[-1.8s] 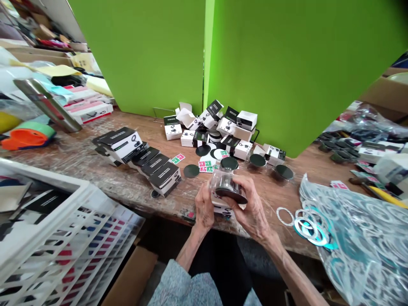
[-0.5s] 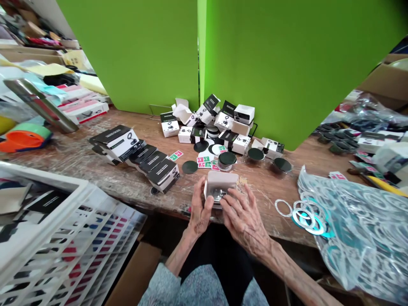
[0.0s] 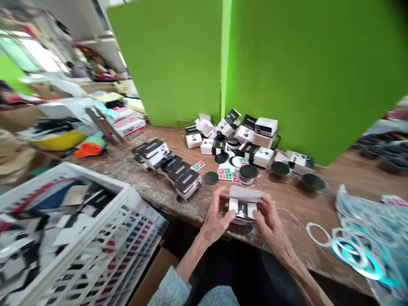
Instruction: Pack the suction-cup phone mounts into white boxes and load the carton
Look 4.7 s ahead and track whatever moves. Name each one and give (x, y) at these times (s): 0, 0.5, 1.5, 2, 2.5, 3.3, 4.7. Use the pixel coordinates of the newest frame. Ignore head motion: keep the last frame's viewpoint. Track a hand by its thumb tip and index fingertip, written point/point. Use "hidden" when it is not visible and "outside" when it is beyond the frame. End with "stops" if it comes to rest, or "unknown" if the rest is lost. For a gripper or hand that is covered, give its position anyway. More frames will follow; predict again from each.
black-and-white product box: (244, 207) (238, 208) (208, 179) (170, 157) stops
black-and-white product box: (266, 128) (266, 128) (266, 128) (266, 128) (256, 165) (211, 197) (248, 205)
black suction-cup phone mount: (248, 174) (248, 174) (248, 174) (248, 174) (244, 174) (239, 173) (247, 202)
left hand: (233, 211)/(230, 193) (232, 215)/(238, 205) (204, 186)/(207, 177) (174, 165)/(163, 153) (233, 177)/(232, 171) (205, 187)/(200, 180) (233, 203)/(234, 186)
right hand: (254, 212)/(254, 196) (252, 218)/(245, 203) (269, 181)/(264, 169) (256, 155)/(261, 146) (272, 165)/(257, 167) (238, 175)/(244, 171) (253, 204)/(246, 197)

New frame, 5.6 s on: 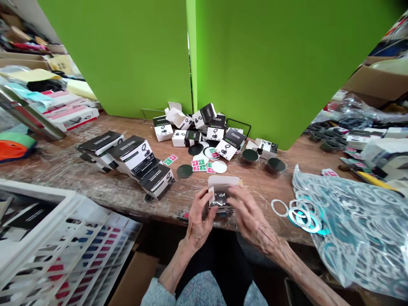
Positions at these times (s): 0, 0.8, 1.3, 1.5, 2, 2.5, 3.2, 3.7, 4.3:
black-and-white product box: (222, 196) (219, 201) (220, 200) (221, 199) (221, 199) (222, 197) (141, 157) stops
black-and-white product box: (230, 144) (230, 144) (230, 144) (230, 144) (230, 144) (230, 144) (230, 144) (220, 157) (206, 189)
left hand: (214, 208)/(212, 193) (214, 211)/(216, 196) (213, 206)/(221, 197) (212, 207)/(221, 197) (217, 207)/(220, 196) (216, 210)/(221, 204) (149, 168)/(138, 159) (227, 178)/(211, 159) (202, 190)/(197, 173)
right hand: (239, 209)/(228, 199) (233, 208)/(227, 194) (237, 202)/(226, 190) (237, 203)/(226, 191) (237, 202)/(226, 191) (235, 212)/(226, 197) (238, 147)/(242, 136) (233, 144)/(236, 145) (252, 153)/(252, 150)

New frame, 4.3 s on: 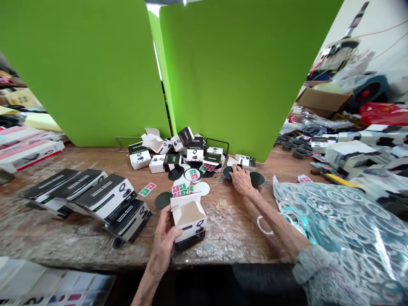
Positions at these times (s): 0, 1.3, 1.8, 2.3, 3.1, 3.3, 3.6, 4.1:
black-and-white product box: (189, 219) hidden (207, 230) (208, 233) (207, 233) (208, 223) (207, 224) (211, 224)
black suction-cup phone mount: (229, 173) (193, 229) (204, 213) (202, 216) (201, 220) (200, 232) (198, 235) hidden
right hand: (233, 171)/(232, 168) (202, 230)/(217, 202) (206, 216)/(214, 199) (212, 224)/(209, 207) (214, 227)/(200, 221) (218, 233)/(203, 232) (220, 244)/(208, 236) (221, 225)/(217, 209)

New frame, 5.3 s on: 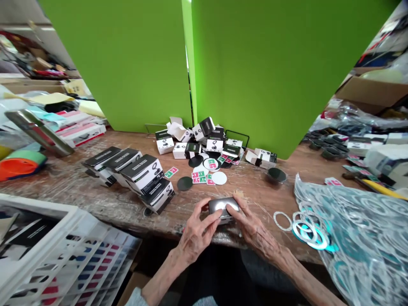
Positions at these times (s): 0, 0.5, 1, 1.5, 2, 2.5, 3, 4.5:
black-and-white product box: (223, 209) (170, 194) stops
black-and-white product box: (233, 148) (233, 148) (237, 159) (212, 200) (216, 199) (221, 208) (213, 201) (212, 212)
black suction-cup phone mount: (276, 177) (276, 177) (274, 173) (273, 170) (267, 178) (232, 189) (212, 206) hidden
left hand: (212, 219)/(220, 211) (172, 203)/(170, 196) (213, 203)/(208, 189) (208, 195)/(200, 186) (205, 190)/(205, 184) (210, 192)/(214, 185) (198, 202)/(203, 192) (205, 217)/(211, 206)
right hand: (241, 222)/(227, 206) (232, 158)/(232, 148) (250, 156)/(244, 158) (278, 167)/(276, 165) (266, 176)/(272, 169) (229, 199)/(237, 183) (215, 215)/(212, 204) (228, 217)/(217, 205)

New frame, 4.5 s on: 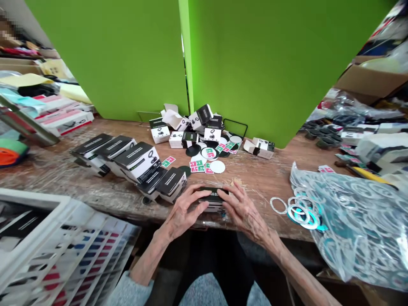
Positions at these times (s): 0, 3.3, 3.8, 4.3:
black suction-cup phone mount: hidden hidden (319, 138) (303, 148)
right hand: (227, 205)/(217, 193) (312, 143)/(315, 139) (315, 141)/(321, 139) (298, 150)/(303, 147)

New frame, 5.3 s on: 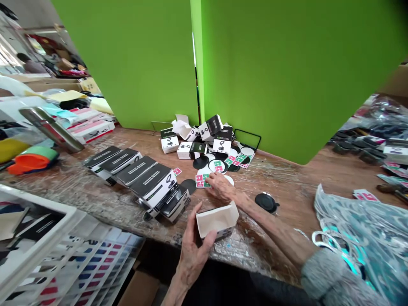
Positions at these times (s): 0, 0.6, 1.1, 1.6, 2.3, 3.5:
black-and-white product box: (217, 222) (218, 220) (217, 214) stops
pink and green sticker card: (203, 181) (202, 175) (260, 187) (265, 200) (265, 200) hidden
white ring: (301, 234) (301, 234) (301, 234) (301, 236) (268, 203) hidden
black-and-white round disc: (228, 181) (228, 181) (228, 181) (228, 181) (228, 181) (264, 201)
left hand: (212, 228)/(200, 205) (215, 229)/(197, 215) (214, 219)/(206, 206) (218, 217)/(205, 200) (215, 218)/(203, 201) (214, 219)/(204, 201)
right hand: (208, 186)/(207, 186) (208, 179)/(204, 181) (267, 184)/(270, 192) (303, 244)/(297, 232) (271, 195)/(277, 195) (267, 199)/(267, 191)

